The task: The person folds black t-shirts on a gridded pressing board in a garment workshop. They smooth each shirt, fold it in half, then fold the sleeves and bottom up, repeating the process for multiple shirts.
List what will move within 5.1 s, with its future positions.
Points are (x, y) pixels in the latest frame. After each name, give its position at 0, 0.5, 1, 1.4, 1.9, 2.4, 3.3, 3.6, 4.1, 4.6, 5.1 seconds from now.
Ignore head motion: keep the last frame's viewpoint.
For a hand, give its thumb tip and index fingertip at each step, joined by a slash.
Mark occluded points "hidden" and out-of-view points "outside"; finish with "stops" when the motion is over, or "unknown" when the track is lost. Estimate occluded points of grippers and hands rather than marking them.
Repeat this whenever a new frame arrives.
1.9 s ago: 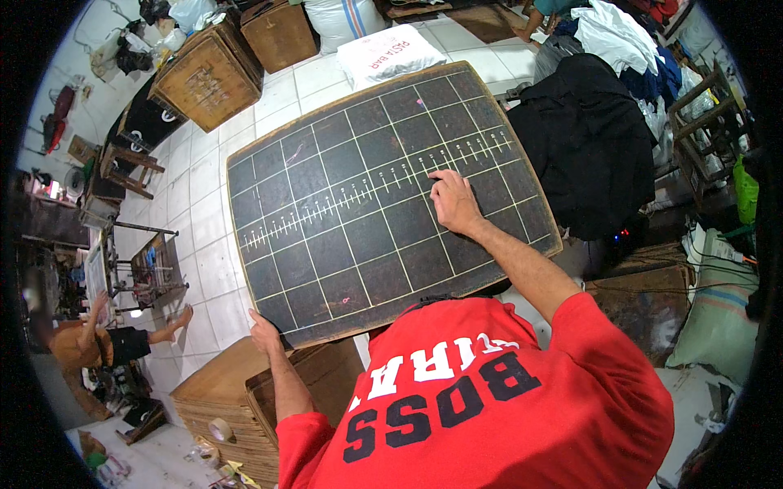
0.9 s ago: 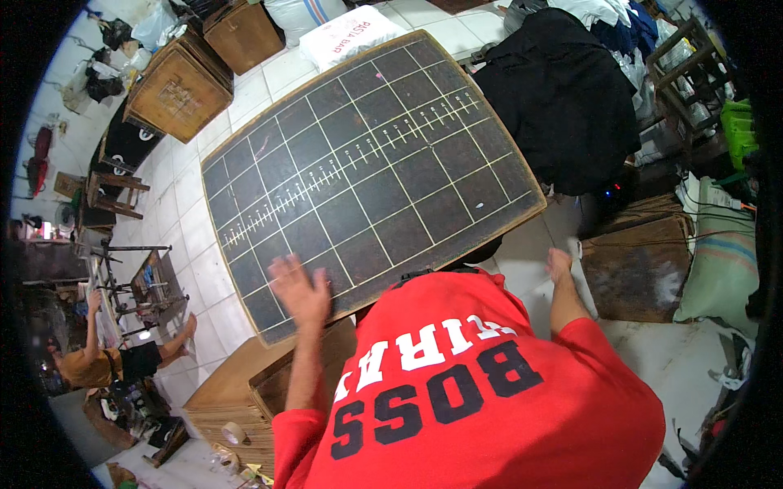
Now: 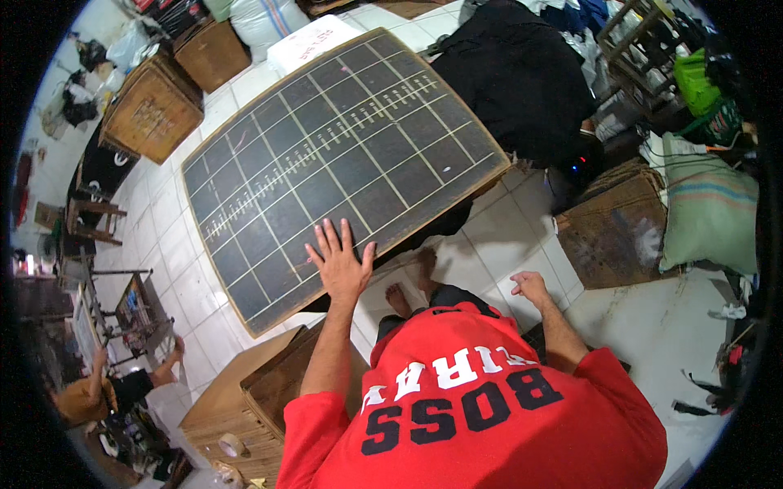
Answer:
black t-shirt panel: (516, 79) (516, 79) (516, 79) (516, 79) (551, 54) (532, 44) (605, 141) (574, 239) (495, 379) (477, 312) (374, 188)
left hand: (370, 244)/(342, 221) (365, 219)/(326, 211) (452, 167)/(421, 147) (497, 72)/(482, 77) outside/(506, 3) outside (629, 218)/(633, 211) (604, 344)/(597, 349) outside (298, 475)/(298, 463) (302, 272)/(304, 280)
right hand: (516, 279)/(511, 280) (545, 291)/(542, 290) (569, 278)/(566, 280) (582, 238)/(580, 240) (592, 118)/(594, 116) (579, 85)/(573, 72) (633, 189)/(606, 144) (573, 244)/(566, 242) (508, 218)/(491, 215) (565, 97)/(542, 102) (445, 162)/(446, 152)

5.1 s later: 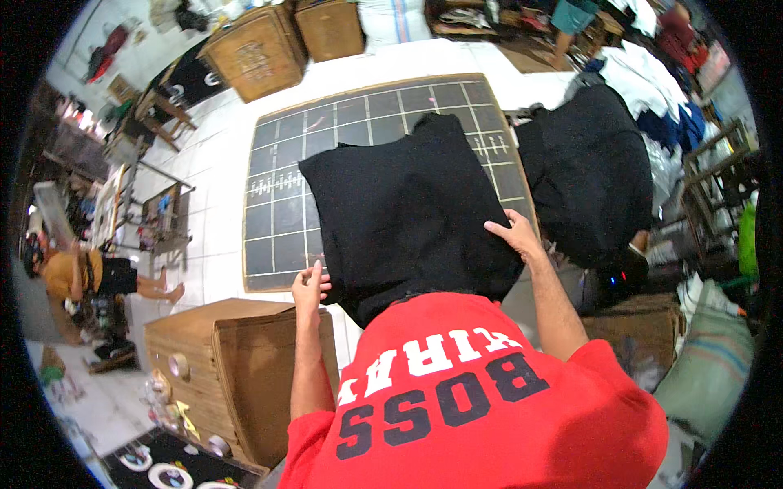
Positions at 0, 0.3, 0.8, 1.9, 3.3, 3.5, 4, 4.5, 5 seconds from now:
black t-shirt panel: (414, 220) (411, 214) (411, 223) (406, 234) (377, 249) (373, 234) (360, 131) (325, 6) (362, 112)
left hand: (316, 261)/(316, 268) (335, 269)/(328, 273) (327, 279)/(307, 273) (287, 272)/(295, 275) (248, 262)/(253, 271) (180, 226)/(184, 235) (195, 97)/(205, 93) (192, 66)/(202, 61) (268, 135)/(276, 141)
right hand: (486, 226)/(493, 216) (509, 240)/(519, 229) (528, 235)/(526, 234) (524, 229)/(522, 230) (543, 236)/(538, 239) (592, 186)/(583, 193) (549, 22)/(539, 21) outside (486, 99)/(482, 107)

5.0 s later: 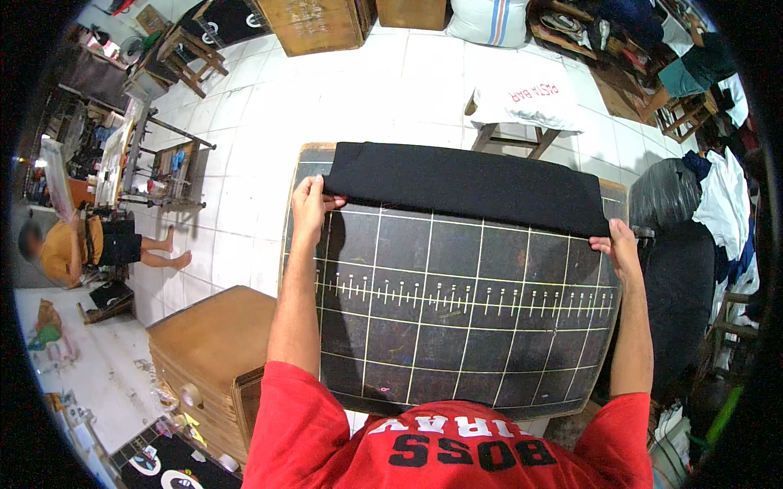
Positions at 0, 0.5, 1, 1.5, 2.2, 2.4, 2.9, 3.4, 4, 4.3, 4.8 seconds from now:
black t-shirt panel: (465, 183) (469, 227) (475, 250) (525, 191) (472, 191) (471, 207) (468, 237) (463, 256) (460, 273) (463, 279) (471, 285)
left hand: (317, 175)/(328, 184) (317, 248)/(325, 256) (305, 287)/(315, 292) (221, 145)/(235, 150) (320, 188)/(328, 196) (318, 214)/(326, 222) (315, 267)/(324, 273) (314, 313)/(323, 319) (313, 335)/(320, 341) (311, 340)/(319, 345) (302, 338)/(309, 347)
right hand: (612, 218)/(602, 222) (606, 288)/(596, 292) (594, 315)/(585, 319) (703, 217)/(695, 206) (612, 229)/(599, 231) (612, 254)/(599, 255) (603, 299)/(591, 300) (593, 330)/(583, 330) (587, 344)/(578, 348) (584, 351)/(576, 354) (576, 358)/(570, 362)

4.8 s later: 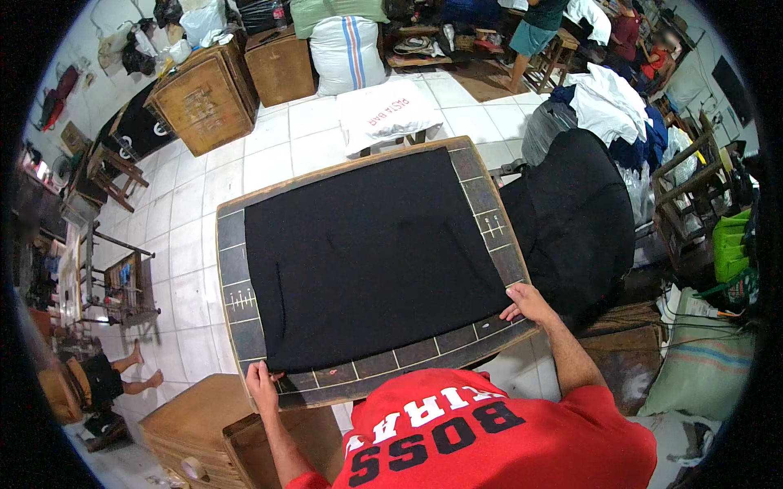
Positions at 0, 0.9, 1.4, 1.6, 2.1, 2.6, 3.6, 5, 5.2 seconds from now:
left hand: (259, 361)/(268, 369) (259, 365)/(266, 374) (261, 364)/(268, 373) (264, 364)/(271, 372) (274, 365)/(278, 372) (275, 366)/(274, 372) (252, 207)/(242, 206) (438, 344)/(436, 339) (438, 345)/(436, 339)
right hand: (507, 289)/(506, 296) (506, 297)/(505, 304) (507, 298)/(506, 305) (510, 298)/(510, 305) (518, 290)/(520, 298) (520, 289)/(521, 297) (520, 284)/(524, 286) (505, 302)/(515, 297) (505, 301)/(514, 296)

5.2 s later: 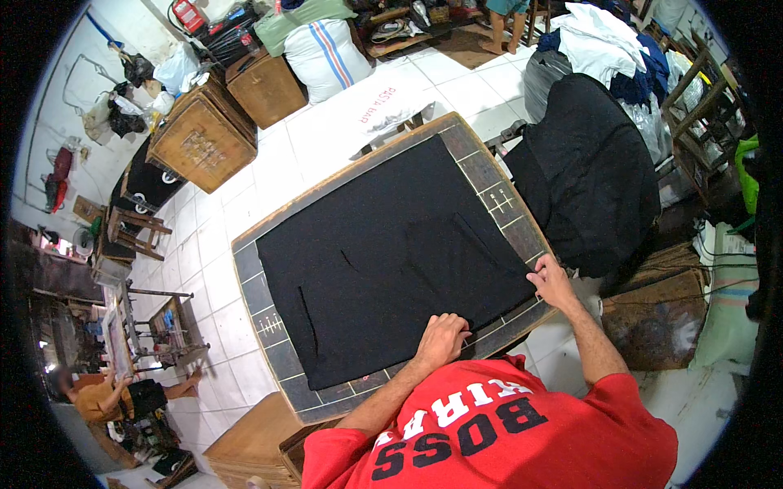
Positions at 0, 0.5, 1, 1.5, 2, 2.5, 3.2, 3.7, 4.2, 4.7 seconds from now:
black t-shirt panel: (389, 263) (387, 261) (389, 266) (379, 262) (385, 269) (393, 300) (401, 310) (379, 300) (370, 286) (371, 279)
left hand: (467, 334)/(464, 329) (465, 329)/(462, 323) (341, 286)/(329, 270) (310, 283)/(304, 284) (323, 367)/(318, 364) (358, 418)/(356, 414) (390, 441)/(391, 438) (349, 415)/(347, 414) (294, 318)/(290, 318) (274, 274)/(272, 279)
right hand: (530, 275)/(539, 269) (473, 214)/(478, 192) (417, 165)/(426, 139) (432, 227)/(436, 220) (478, 279)/(473, 266) (526, 341)/(522, 332) (534, 362)/(532, 350) (443, 363)/(447, 360) (291, 273)/(277, 255) (277, 262)/(266, 244)

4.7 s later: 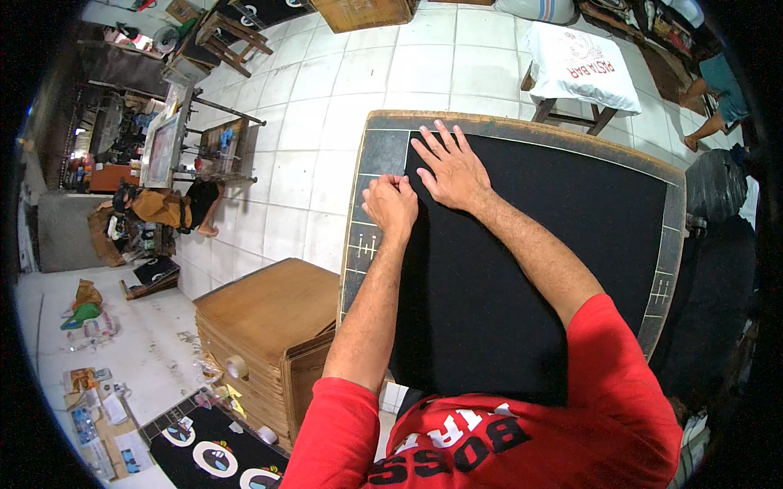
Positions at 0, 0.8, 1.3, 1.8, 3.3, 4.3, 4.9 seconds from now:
black t-shirt panel: (520, 269) (521, 259) (517, 261) (510, 282) (536, 314) (559, 264) (564, 258)
left hand: (404, 180)/(396, 183) (396, 232)/(383, 221) (394, 287)/(381, 273) (395, 315)/(381, 300) (485, 345)/(482, 321) (641, 215)/(649, 186) (630, 183)/(631, 158)
right hand: (421, 171)/(417, 141) (415, 237)/(401, 209) (413, 287)/(394, 261) (411, 322)/(393, 299) (526, 368)/(521, 356) (651, 216)/(653, 220) (653, 192)/(654, 192)

